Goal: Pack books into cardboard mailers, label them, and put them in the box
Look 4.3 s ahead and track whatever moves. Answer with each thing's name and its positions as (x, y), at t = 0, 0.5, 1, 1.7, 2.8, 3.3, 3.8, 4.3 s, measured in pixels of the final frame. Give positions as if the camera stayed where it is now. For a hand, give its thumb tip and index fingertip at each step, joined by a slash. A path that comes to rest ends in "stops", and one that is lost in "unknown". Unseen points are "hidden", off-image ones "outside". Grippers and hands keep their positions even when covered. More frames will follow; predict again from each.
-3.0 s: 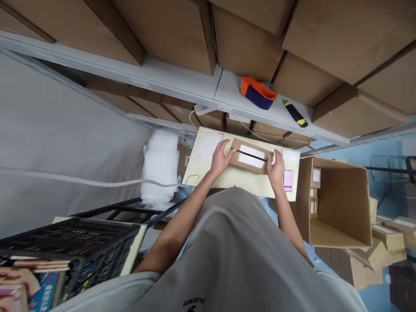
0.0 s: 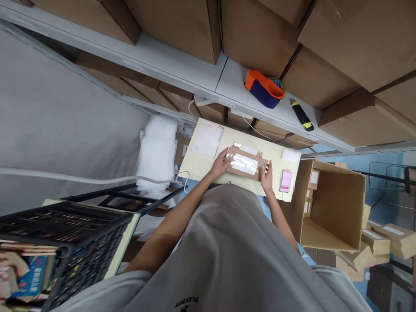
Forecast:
small cardboard mailer box with white labels: (246, 163) (246, 164) (232, 170) stops
orange and blue tape dispenser: (265, 89) (265, 89) (265, 89) (248, 127) (236, 165) (230, 173) (251, 184) (249, 169)
left hand: (233, 159)/(229, 149) (234, 161)/(230, 150) (248, 120)/(254, 116) (232, 147)/(232, 142) (205, 162)/(213, 152) (198, 171)/(203, 170) (217, 159)/(216, 160) (219, 160)/(217, 161)
right hand: (264, 165)/(269, 160) (264, 168)/(269, 160) (268, 104)/(274, 93) (236, 142)/(240, 133) (233, 178)/(237, 168) (228, 186)/(232, 175) (250, 192)/(255, 189) (249, 175)/(254, 175)

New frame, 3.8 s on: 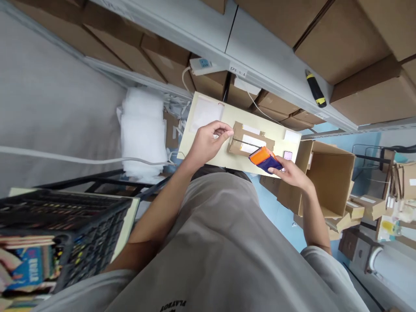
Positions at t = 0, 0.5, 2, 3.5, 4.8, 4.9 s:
orange and blue tape dispenser: (265, 159) (259, 146) (256, 143) (282, 154) (280, 59) (280, 59)
left hand: (235, 132)/(231, 134) (226, 138)/(223, 139) (235, 137)/(233, 138) (232, 137)/(229, 138) (235, 131)/(234, 124) (231, 141)/(229, 136)
right hand: (267, 167)/(268, 165) (262, 152)/(264, 152) (256, 149)/(259, 150) (278, 158)/(278, 157) (288, 118)/(294, 106) (280, 145)/(284, 139)

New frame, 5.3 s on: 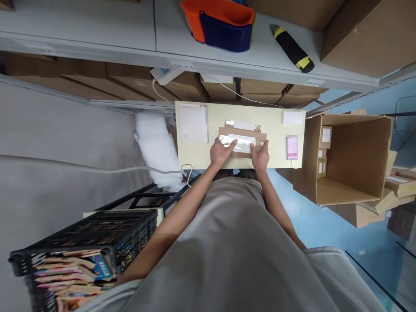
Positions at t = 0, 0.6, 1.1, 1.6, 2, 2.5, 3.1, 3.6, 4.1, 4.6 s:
small cardboard mailer box with white labels: (242, 142) (243, 143) (238, 125) (237, 133) (233, 122) (234, 130) stops
left hand: (236, 141)/(224, 139) (222, 139)/(218, 134) (213, 144)/(213, 139) (211, 133)/(212, 125) (195, 128)/(203, 125) (203, 132)/(210, 130) (220, 152)/(222, 151) (230, 147)/(229, 139) (215, 144)/(203, 135) (215, 142)/(207, 136)
right hand: (254, 143)/(268, 139) (264, 145)/(265, 143) (262, 145)/(264, 141) (262, 131)/(261, 132) (269, 131)/(263, 129) (263, 133)/(259, 135) (244, 119)/(243, 112) (246, 129)/(243, 111) (268, 139)/(267, 132) (257, 141)/(263, 138)

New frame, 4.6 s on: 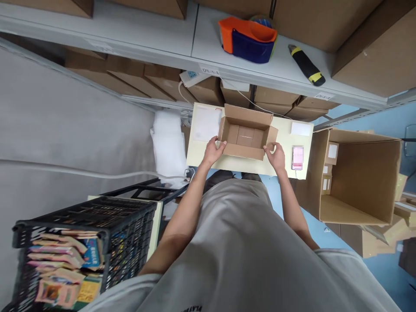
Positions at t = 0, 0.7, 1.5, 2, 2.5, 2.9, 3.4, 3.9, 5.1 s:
book wrapped in white foam: (207, 123) (207, 123) (208, 124) (188, 99) (245, 128) (247, 134) (246, 140) (244, 140) (244, 132)
left hand: (224, 142)/(218, 136) (211, 142)/(210, 138) (201, 129)/(200, 127) (164, 113)/(167, 113) (226, 134)/(235, 130) (233, 133)/(240, 130) (235, 140)/(243, 138) (232, 140)/(239, 135) (233, 139)/(231, 120)
right hand: (265, 146)/(270, 144) (266, 147)/(274, 142) (253, 162)/(260, 160) (260, 132)/(264, 126) (259, 130)/(258, 111) (261, 133)/(258, 131) (257, 142)/(256, 140) (258, 143)/(258, 138) (262, 142)/(272, 126)

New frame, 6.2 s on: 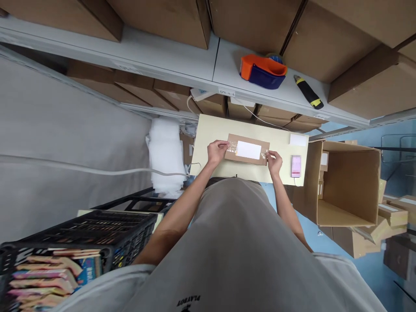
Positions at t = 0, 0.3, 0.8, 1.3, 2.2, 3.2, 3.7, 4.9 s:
orange and blue tape dispenser: (263, 72) (263, 72) (263, 72) (261, 71) (229, 133) (228, 148) (248, 158) (246, 152)
left hand: (228, 145)/(229, 145) (227, 147)/(227, 147) (226, 147)/(227, 147) (242, 88)/(253, 86) (218, 149)/(217, 143) (199, 151)/(202, 149) (199, 149)/(201, 152) (226, 149)/(225, 150)
right hand: (267, 152)/(267, 153) (262, 155)/(265, 154) (264, 151)/(266, 155) (264, 81)/(269, 67) (219, 147)/(225, 138) (238, 162)/(235, 149) (249, 172)/(254, 167) (246, 158)/(250, 156)

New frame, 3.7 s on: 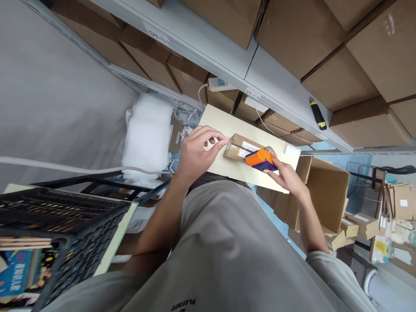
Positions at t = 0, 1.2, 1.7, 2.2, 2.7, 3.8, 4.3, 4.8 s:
orange and blue tape dispenser: (261, 159) (252, 153) (253, 153) (268, 161) (292, 167) (283, 168) (283, 158) (295, 90)
left hand: (231, 141)/(227, 144) (230, 147)/(229, 147) (234, 146)/(230, 147) (235, 148)/(231, 149) (233, 148)/(230, 148) (234, 150)/(230, 150) (225, 145)/(221, 141) (296, 115)/(301, 109)
right hand: (262, 172)/(264, 169) (253, 159)/(254, 158) (252, 160)/(254, 158) (265, 166)/(268, 167) (289, 172)/(290, 174) (281, 172)/(280, 171) (281, 162)/(281, 159) (291, 103)/(294, 93)

